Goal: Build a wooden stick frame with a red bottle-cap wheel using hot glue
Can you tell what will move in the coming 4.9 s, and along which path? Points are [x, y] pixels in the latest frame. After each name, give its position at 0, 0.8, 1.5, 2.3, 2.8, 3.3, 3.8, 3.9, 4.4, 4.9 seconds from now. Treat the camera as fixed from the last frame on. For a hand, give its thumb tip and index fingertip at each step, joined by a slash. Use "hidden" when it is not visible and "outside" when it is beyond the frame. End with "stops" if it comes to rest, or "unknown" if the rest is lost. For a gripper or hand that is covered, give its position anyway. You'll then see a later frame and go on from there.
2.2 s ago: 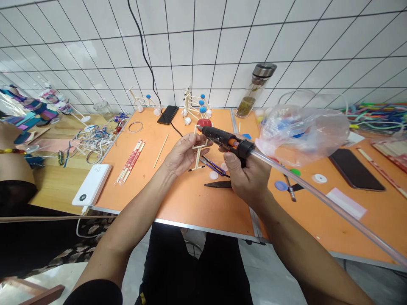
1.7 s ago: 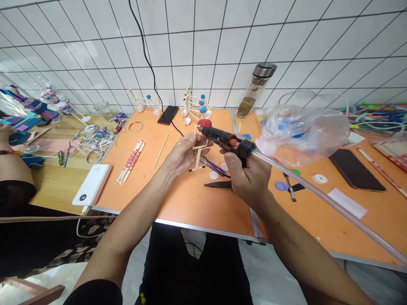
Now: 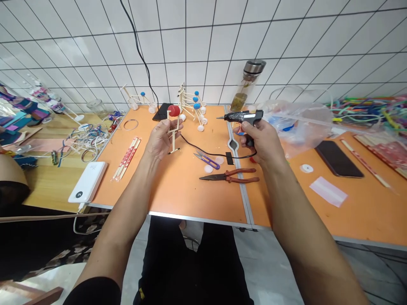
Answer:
black hot glue gun: [242, 119] [237, 133] [231, 134] stops
wooden stick frame with red bottle-cap wheel: [174, 130] [176, 128] [181, 127] [180, 128] [183, 129] [187, 132] [190, 134] [191, 135] [195, 134] [196, 135]
left hand: [171, 116]/[172, 124] [182, 123]/[175, 129] [185, 130]/[178, 131] [182, 130]/[178, 131] [186, 132]/[181, 132] [188, 134]/[182, 135] [192, 137]/[185, 138] [192, 138]/[186, 138] [196, 138]/[189, 138] [196, 138]/[190, 138]
right hand: [238, 121]/[242, 125] [237, 132]/[235, 135] [235, 134]/[234, 136] [234, 139]/[237, 135] [234, 135]/[238, 127] [218, 140]/[215, 141] [216, 142]/[214, 144] [216, 142]/[214, 144] [215, 142]/[214, 144] [214, 144]/[213, 147]

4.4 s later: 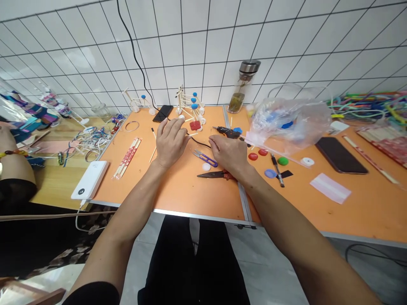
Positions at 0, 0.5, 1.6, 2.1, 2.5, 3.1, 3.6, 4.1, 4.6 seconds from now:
right hand: [213, 140]/[212, 143] [212, 142]/[211, 146] [209, 144]/[209, 146] [209, 144]/[208, 146] [208, 144]/[208, 148] stops

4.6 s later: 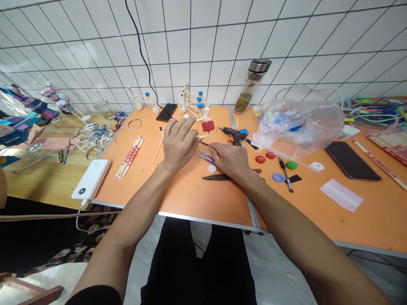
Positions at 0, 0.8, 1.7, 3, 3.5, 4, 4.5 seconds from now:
wooden stick frame with red bottle-cap wheel: [202, 133] [201, 133] [202, 133] [191, 132] [200, 137] [209, 131] [207, 143]
left hand: [204, 138]/[196, 137] [202, 137]/[196, 138] [203, 138]/[197, 138] [183, 118]/[191, 129] [192, 122]/[204, 134] [197, 130]/[200, 129] [208, 146]/[205, 132]
right hand: [212, 147]/[211, 151] [212, 147]/[211, 150] [212, 148]/[210, 150] [202, 143]/[200, 140] [199, 146]/[198, 145] [209, 139]/[209, 141] [214, 147]/[213, 150]

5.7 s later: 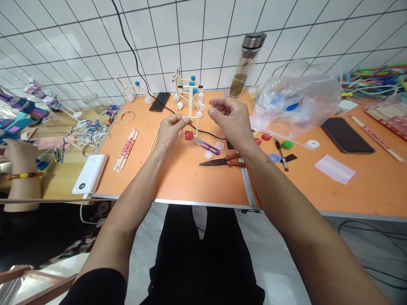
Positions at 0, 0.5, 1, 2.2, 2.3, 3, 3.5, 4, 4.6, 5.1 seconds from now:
wooden stick frame with red bottle-cap wheel: [191, 117] [205, 126] [214, 121] [206, 126] [204, 127] [199, 127] [163, 113] [165, 113] [163, 113] [168, 117]
left hand: [192, 118]/[189, 122] [206, 127]/[200, 131] [208, 131]/[205, 129] [206, 128]/[202, 121] [208, 129]/[203, 126] [205, 126]/[198, 129] [166, 117]/[164, 117] [168, 117]/[166, 117] [168, 114]/[164, 116] [172, 113]/[167, 119]
right hand: [207, 109]/[208, 105] [197, 118]/[206, 127] [206, 111]/[215, 121] [197, 118]/[210, 128] [198, 122]/[209, 130] [194, 124]/[198, 118] [205, 126]/[201, 124] [204, 129]/[199, 132] stops

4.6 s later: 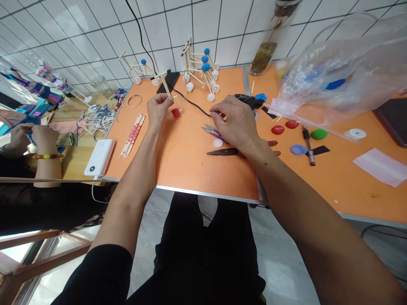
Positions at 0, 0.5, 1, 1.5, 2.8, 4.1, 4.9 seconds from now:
wooden stick frame with red bottle-cap wheel: [169, 95] [174, 100] [182, 116] [185, 112] [194, 108] [182, 122] [185, 122]
left hand: [175, 97]/[170, 99] [178, 95]/[173, 102] [187, 112]/[179, 116] [189, 108]/[183, 113] [197, 97]/[193, 108] [182, 114]/[179, 119] [174, 121]/[177, 117]
right hand: [214, 113]/[208, 117] [214, 113]/[208, 117] [212, 112]/[207, 118] [212, 116]/[207, 118] [200, 124]/[200, 128] [217, 113]/[211, 115] [222, 108]/[216, 111]

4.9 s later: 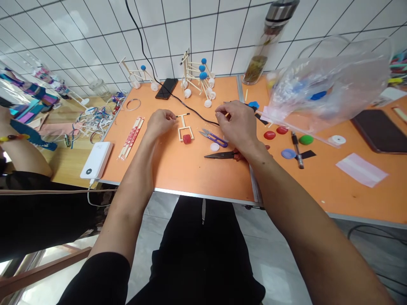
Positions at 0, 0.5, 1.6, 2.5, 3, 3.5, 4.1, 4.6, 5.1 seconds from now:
translucent white bottle cap: [214, 147] [214, 147] [214, 147] [214, 147] [214, 147] [215, 146] [235, 132] [347, 128] hidden
left hand: [172, 125]/[175, 121] [163, 128]/[166, 126] [173, 102]/[176, 105] [213, 144]/[213, 146] [200, 121]/[204, 123] [198, 116]/[202, 118] [199, 114]/[201, 118] [198, 116]/[200, 118] [195, 114]/[198, 117]
right hand: [219, 114]/[213, 116] [224, 111]/[218, 114] [237, 106]/[230, 106] [232, 136]/[229, 140] [222, 139]/[222, 145] [224, 145]/[207, 148] [241, 133]/[229, 131] [344, 135]/[336, 128] [285, 109]/[286, 100]

